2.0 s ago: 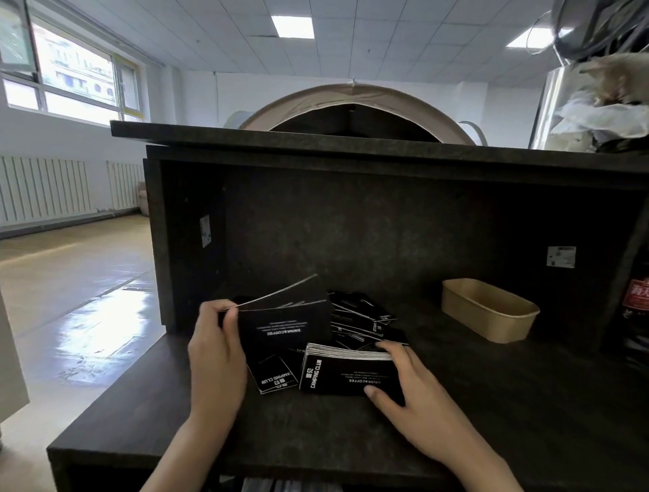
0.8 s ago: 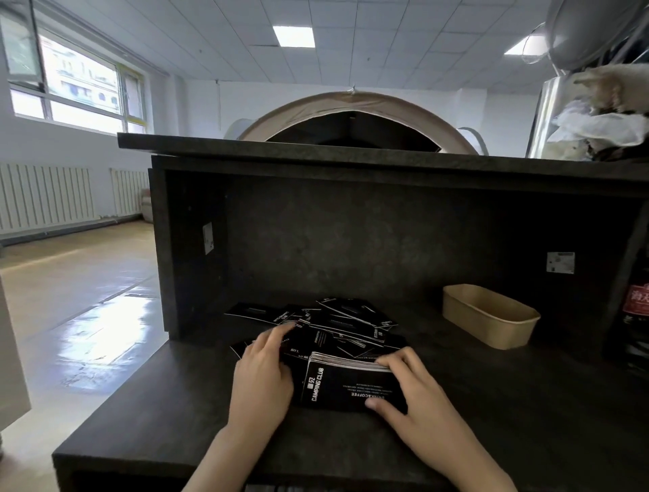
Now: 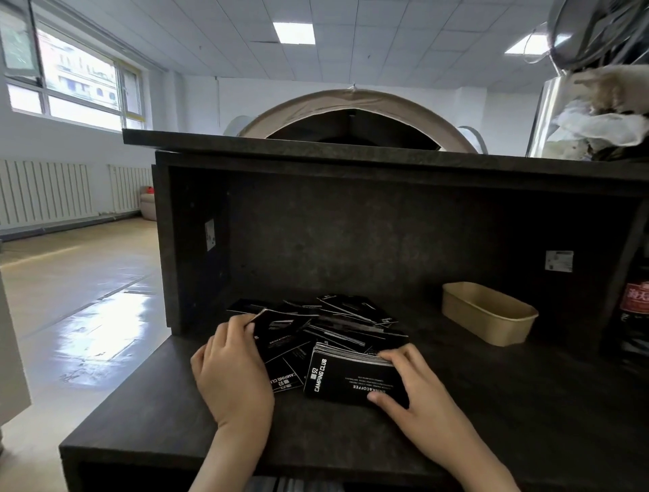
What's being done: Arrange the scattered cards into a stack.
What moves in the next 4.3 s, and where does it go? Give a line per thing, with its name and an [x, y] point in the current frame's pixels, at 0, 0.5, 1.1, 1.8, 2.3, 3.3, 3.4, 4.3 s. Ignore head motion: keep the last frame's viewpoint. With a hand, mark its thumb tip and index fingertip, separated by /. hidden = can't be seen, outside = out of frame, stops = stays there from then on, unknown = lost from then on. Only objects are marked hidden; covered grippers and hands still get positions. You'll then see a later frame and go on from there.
black printed card: [273, 333] [277, 343] [350, 388] [351, 387] hidden hidden hidden hidden
black printed card: hidden hidden hidden hidden [280, 349] [344, 377] [351, 388] hidden
left hand: [244, 327]/[250, 326] [254, 342]/[256, 333] [333, 374]/[334, 358] [305, 341]/[314, 329] [289, 349]/[274, 327] [318, 351]/[310, 354] [335, 372]/[320, 368] [280, 348]/[268, 319]
right hand: [366, 389]/[370, 352] [366, 388]/[370, 352] [395, 385]/[367, 366] [368, 387]/[364, 358] [371, 383]/[370, 354] [394, 359]/[368, 357] [397, 354]/[367, 359] [371, 382]/[366, 355]

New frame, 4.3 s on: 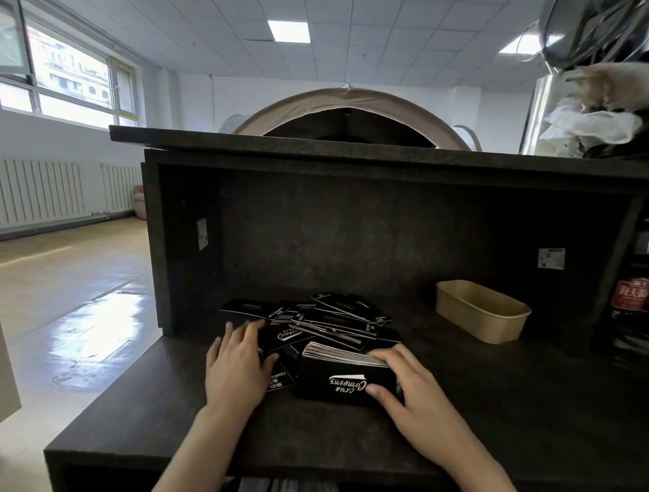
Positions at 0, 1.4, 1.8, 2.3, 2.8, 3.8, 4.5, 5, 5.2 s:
stack of black cards: [347, 374] [348, 375] [351, 372] [358, 369] [361, 368] [353, 372] [360, 367] stops
black printed card: [270, 342] [348, 385] hidden hidden hidden hidden hidden hidden hidden
black printed card: hidden [274, 343] [274, 343] [278, 336] [281, 319] [351, 380] hidden hidden hidden
black printed card: hidden hidden hidden hidden hidden hidden [271, 344] [262, 321] [304, 336]
left hand: [274, 348]/[261, 319] [348, 395]/[347, 333] [281, 351]/[268, 322] [258, 350]/[265, 340] [243, 321]/[251, 324] [304, 337]/[306, 319] [282, 340]/[271, 323] [222, 321]/[227, 326] [264, 315]/[269, 323]
right hand: [365, 381]/[360, 354] [365, 381]/[362, 339] [368, 380]/[364, 338] [375, 377]/[370, 342] [388, 353]/[376, 342] [372, 381]/[362, 340] [379, 376]/[369, 340] [386, 372]/[376, 339] [395, 356]/[376, 341]

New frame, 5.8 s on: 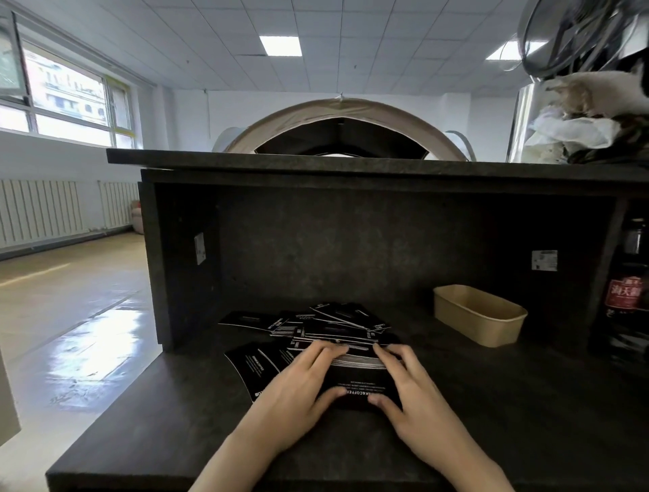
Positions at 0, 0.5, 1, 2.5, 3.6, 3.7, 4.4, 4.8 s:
stack of black cards: [351, 380] [329, 370] [331, 373] [342, 381] stops
black printed card: hidden [389, 359] [386, 357] [397, 364] [350, 355] hidden hidden hidden
left hand: [349, 384]/[351, 340] [314, 379]/[317, 347] [315, 382]/[319, 348] [326, 389]/[334, 351] [332, 398]/[339, 349] [333, 398]/[337, 350] [324, 396]/[334, 354] [325, 388]/[334, 353]
right hand: [366, 389]/[373, 333] [396, 369]/[398, 344] [381, 368]/[390, 342] [389, 366]/[399, 355] [361, 362]/[351, 361] [362, 363]/[353, 353] [384, 360]/[383, 330] [386, 363]/[391, 340]

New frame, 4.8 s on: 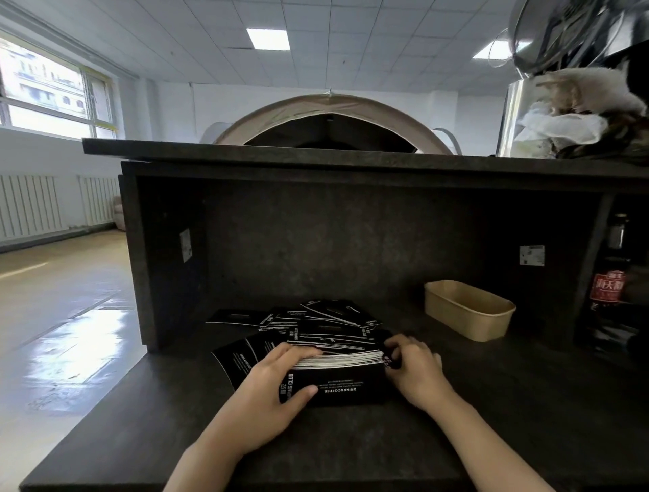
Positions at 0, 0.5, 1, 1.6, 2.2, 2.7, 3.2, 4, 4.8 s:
stack of black cards: [335, 378] [335, 379] [332, 376] [338, 378] [335, 377] [340, 382] [341, 378] [344, 380] [360, 366]
black printed card: [371, 346] [357, 347] [362, 335] hidden hidden hidden hidden hidden hidden
black printed card: hidden hidden [399, 364] [394, 358] [359, 344] [343, 349] hidden hidden hidden
black printed card: hidden hidden hidden hidden hidden hidden [360, 344] [346, 352] hidden
left hand: [318, 387]/[326, 351] [316, 387]/[326, 352] [316, 384]/[307, 321] [317, 390]/[328, 354] [316, 389]/[310, 327] [320, 391]/[313, 334] [319, 388]/[318, 351] [323, 389]/[321, 350] [269, 366]/[256, 344]
right hand: [378, 360]/[383, 336] [389, 355]/[394, 352] [403, 333]/[396, 334] [385, 364]/[398, 349] [400, 339]/[395, 342] [379, 347]/[369, 354] [386, 360]/[391, 351] [353, 366]/[347, 346] [377, 368]/[373, 343]

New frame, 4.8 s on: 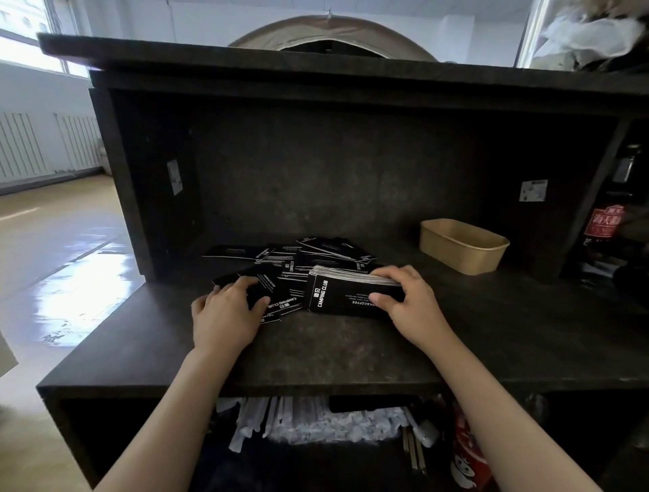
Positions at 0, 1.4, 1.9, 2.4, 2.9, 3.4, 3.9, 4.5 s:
black printed card: [239, 284] [237, 263] [248, 274] [253, 289] [250, 284] [351, 301] [350, 301] hidden
left hand: [265, 293]/[252, 274] [201, 268]/[199, 278] [210, 283]/[212, 261] [225, 282]/[232, 290] [208, 281]/[210, 265] [335, 304]/[313, 248] [335, 315]/[322, 251] [290, 300]/[261, 291]
right hand: [369, 294]/[367, 272] [369, 293]/[365, 273] [369, 293]/[367, 273] [371, 292]/[367, 272] [383, 268]/[366, 270] [359, 301]/[364, 276] stops

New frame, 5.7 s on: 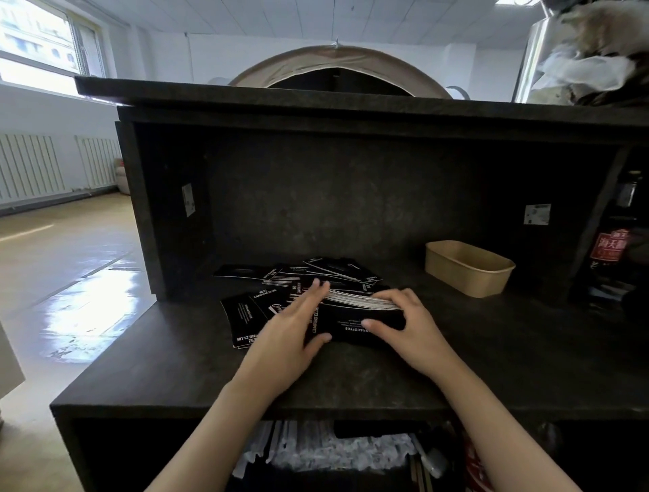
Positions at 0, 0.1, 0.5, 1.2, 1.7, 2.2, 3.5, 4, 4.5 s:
black printed card: [243, 315] [243, 315] [243, 315] [242, 311] [218, 287] [350, 327] hidden hidden hidden
black printed card: [275, 305] [275, 305] [275, 305] [275, 305] [275, 305] [275, 305] [266, 310] [300, 289] [348, 327]
left hand: [332, 334]/[331, 278] [340, 337]/[332, 273] [330, 322]/[329, 275] [253, 328]/[236, 293] [199, 304]/[189, 297] [332, 336]/[302, 273] [274, 325]/[250, 296] [264, 300]/[261, 281] [319, 326]/[310, 277]
right hand: [362, 321]/[366, 297] [364, 324]/[367, 291] [365, 313]/[365, 283] [368, 314]/[365, 288] [372, 309]/[364, 288] [356, 321]/[359, 294] [367, 323]/[361, 293] [384, 292]/[362, 292] [366, 321]/[362, 294]

